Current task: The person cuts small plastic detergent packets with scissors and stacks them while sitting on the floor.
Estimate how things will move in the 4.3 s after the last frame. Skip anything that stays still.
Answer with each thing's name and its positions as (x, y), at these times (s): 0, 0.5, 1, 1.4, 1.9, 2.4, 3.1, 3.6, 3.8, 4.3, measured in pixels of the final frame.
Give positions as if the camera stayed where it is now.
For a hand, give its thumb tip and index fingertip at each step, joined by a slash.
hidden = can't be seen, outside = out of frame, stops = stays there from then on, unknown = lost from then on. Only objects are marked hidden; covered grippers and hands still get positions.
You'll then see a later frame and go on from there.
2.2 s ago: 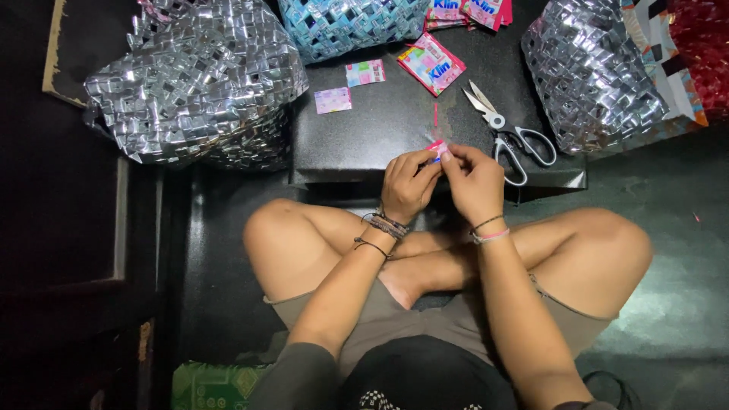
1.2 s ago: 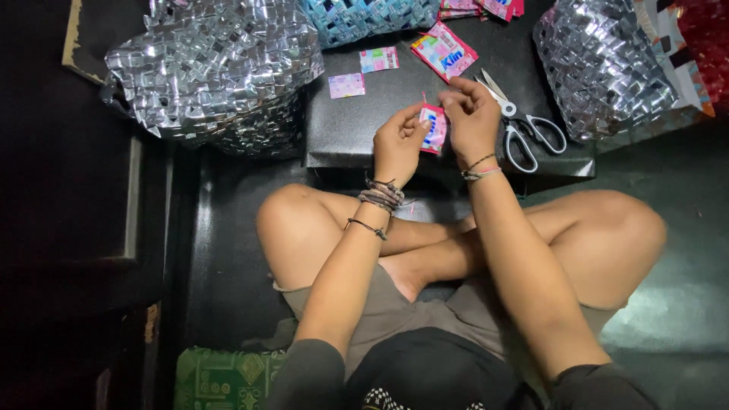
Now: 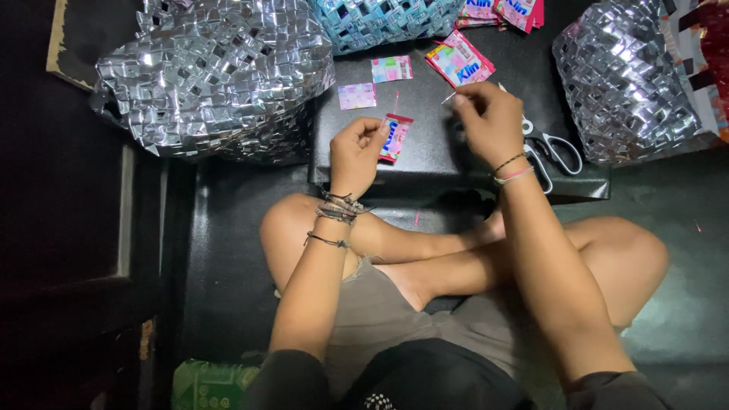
pink Klin detergent packet: (394, 138) (396, 139) (386, 135) (385, 133) (375, 129) (347, 119) (394, 118) (398, 131) (438, 144) (488, 136)
lilac cut packet piece: (357, 96) (357, 96) (357, 96) (357, 96) (357, 96) (385, 115) (427, 143) (454, 157) (464, 143) (471, 144)
thin pink and blue packet strip: (450, 98) (445, 113) hidden hidden hidden (488, 116) stops
left hand: (383, 130)/(386, 129) (386, 131)/(388, 131) (377, 125)/(378, 126) (376, 127)/(377, 126) (366, 126)/(367, 120) (336, 112)/(336, 122) (390, 116)/(384, 105) (388, 124)/(389, 117) (422, 129)/(433, 124) (471, 132)/(488, 111)
right hand: (461, 100)/(458, 94) (454, 91)/(457, 103) (487, 98)/(496, 108) (479, 92)/(469, 75) (460, 115)/(453, 110) (378, 125)/(369, 119) (437, 156)/(436, 149) (460, 156)/(456, 153) (478, 148)/(477, 149) (493, 152)/(485, 151)

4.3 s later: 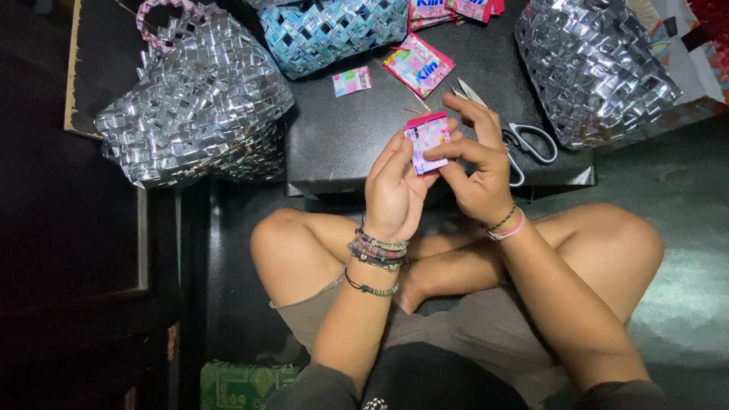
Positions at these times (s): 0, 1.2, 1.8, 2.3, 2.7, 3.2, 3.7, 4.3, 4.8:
pink Klin detergent packet: (426, 139) (438, 142) (434, 141) (448, 141) (450, 143) (446, 150) (439, 154) (427, 158) (416, 162)
lilac cut packet piece: (429, 146) (440, 148) (437, 148) (449, 144) (451, 146) (447, 153) (440, 157) (427, 164) (417, 167)
scissors with black and white handles: (508, 130) (508, 130) (508, 130) (508, 130) (508, 130) (508, 130) (508, 130) (491, 127) (492, 128)
left hand: (409, 137)/(425, 115) (413, 147)/(428, 125) (418, 144)/(433, 120) (425, 151)/(434, 135) (432, 149)/(440, 148) (440, 150)/(439, 160) (439, 144)/(443, 165) (424, 145)/(430, 165) (415, 146)/(418, 166)
right hand: (433, 153)/(423, 153) (426, 175)/(444, 114) (464, 148)/(474, 137) (462, 140)/(458, 160) (461, 145)/(460, 164) (450, 154)/(455, 178) (441, 159)/(449, 181) (506, 166)/(512, 130) (509, 160)/(521, 128)

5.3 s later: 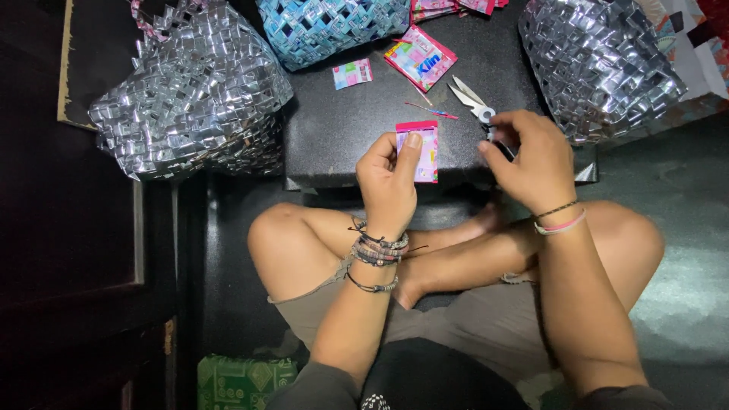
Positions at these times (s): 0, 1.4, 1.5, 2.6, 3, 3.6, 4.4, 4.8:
pink Klin detergent packet: (417, 150) (387, 115) (386, 115) (385, 117) (399, 106) (419, 94) (403, 103) (403, 103)
lilac cut packet piece: (418, 156) (390, 118) (389, 119) (389, 120) (395, 111) (366, 117) (362, 110) (362, 110)
scissors with black and white handles: (486, 117) (455, 178) (455, 177) (453, 176) (458, 172) (469, 154) (460, 163) (461, 162)
left hand: (415, 135)/(421, 156) (375, 110)/(385, 123) (373, 111)/(384, 125) (368, 115)/(378, 113) (412, 128)/(410, 117) (385, 136)/(377, 123) (405, 94)/(407, 116) (402, 97)/(406, 118)
right hand: (485, 149)/(495, 125) (450, 213)/(452, 166) (451, 211)/(453, 168) (450, 207)/(452, 167) (456, 203)/(458, 165) (469, 184)/(468, 155) (455, 193)/(462, 158) (455, 192)/(463, 159)

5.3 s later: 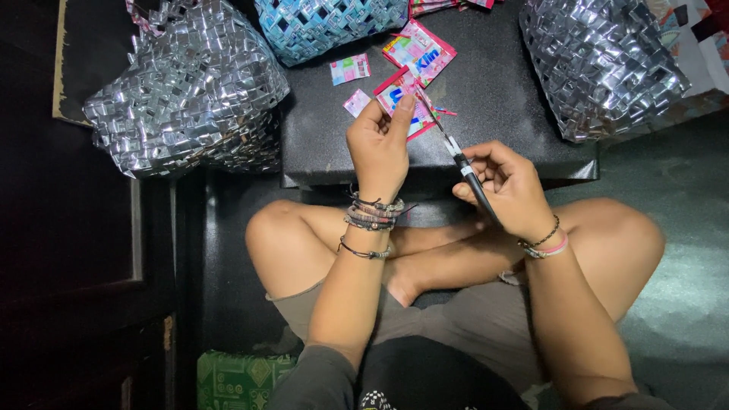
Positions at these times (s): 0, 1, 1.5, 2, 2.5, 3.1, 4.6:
pink Klin detergent packet: (406, 102) (418, 114) (418, 118) (424, 119) (426, 121) (408, 116) (428, 174)
scissors with black and white handles: (460, 159) (462, 157) (463, 157) (466, 157) (465, 156) (487, 132) (475, 130)
left hand: (408, 96)/(409, 119) (421, 106)/(423, 128) (415, 108)/(417, 123) (418, 95)/(418, 106) (421, 97)/(421, 108) (401, 94)/(404, 105) (437, 163)/(428, 183)
right hand: (456, 190)/(464, 156) (458, 185)/(468, 152) (458, 185)/(467, 153) (459, 183)/(467, 153) (460, 181)/(468, 151) (492, 165)/(517, 127) (437, 168)/(442, 181)

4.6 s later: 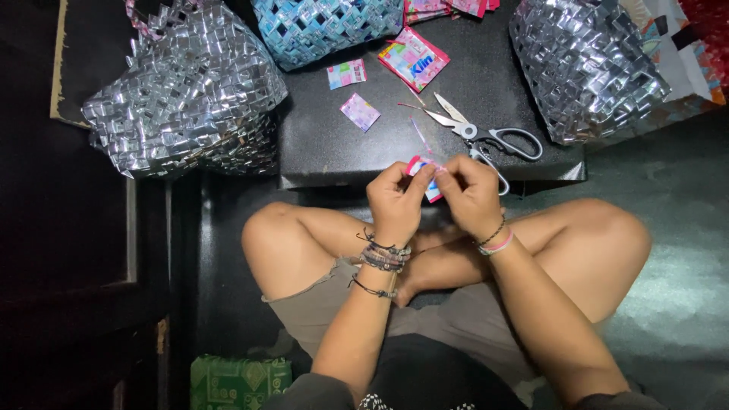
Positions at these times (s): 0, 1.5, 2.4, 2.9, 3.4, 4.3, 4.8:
pink Klin detergent packet: (427, 178) (436, 166) (423, 178) (408, 183) stops
scissors with black and white handles: (474, 136) (474, 136) (481, 139) (485, 176) (475, 192) stops
left hand: (435, 167)/(427, 187) (432, 176)/(436, 175) (438, 172)/(436, 189) (419, 179)/(419, 187) (422, 185)/(424, 182) stops
right hand: (436, 172)/(441, 185) (439, 181)/(445, 200) (492, 184)/(507, 138) (500, 216)/(490, 169) (494, 235)/(476, 188) (488, 229)/(471, 188) (492, 220)/(473, 188)

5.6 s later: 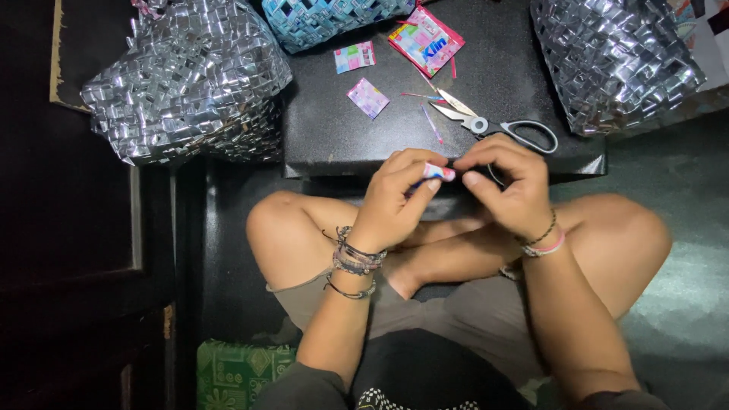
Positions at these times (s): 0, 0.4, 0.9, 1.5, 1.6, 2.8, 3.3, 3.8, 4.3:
pink Klin detergent packet: (434, 175) (441, 187) (431, 171) (434, 158) (435, 158) (424, 154) (421, 175) (425, 176) (427, 177)
scissors with black and white handles: (483, 128) (483, 128) (483, 128) (483, 128) (483, 128) (482, 134) (502, 180) (498, 184) (496, 184)
left hand: (438, 180)/(447, 180) (439, 195)/(435, 200) (442, 189)/(427, 180) (436, 169)/(450, 173) (438, 168)/(452, 173) (434, 143)/(436, 162) (427, 176)/(430, 174) (431, 178)/(433, 176) (434, 179)/(433, 180)
right hand: (463, 176)/(459, 169) (447, 176)/(457, 180) (448, 176)/(451, 177) (449, 171)/(459, 151) (447, 169)/(460, 151) (501, 175)/(506, 133) (526, 223)/(508, 174) (524, 228)/(504, 180) (521, 228)/(502, 180)

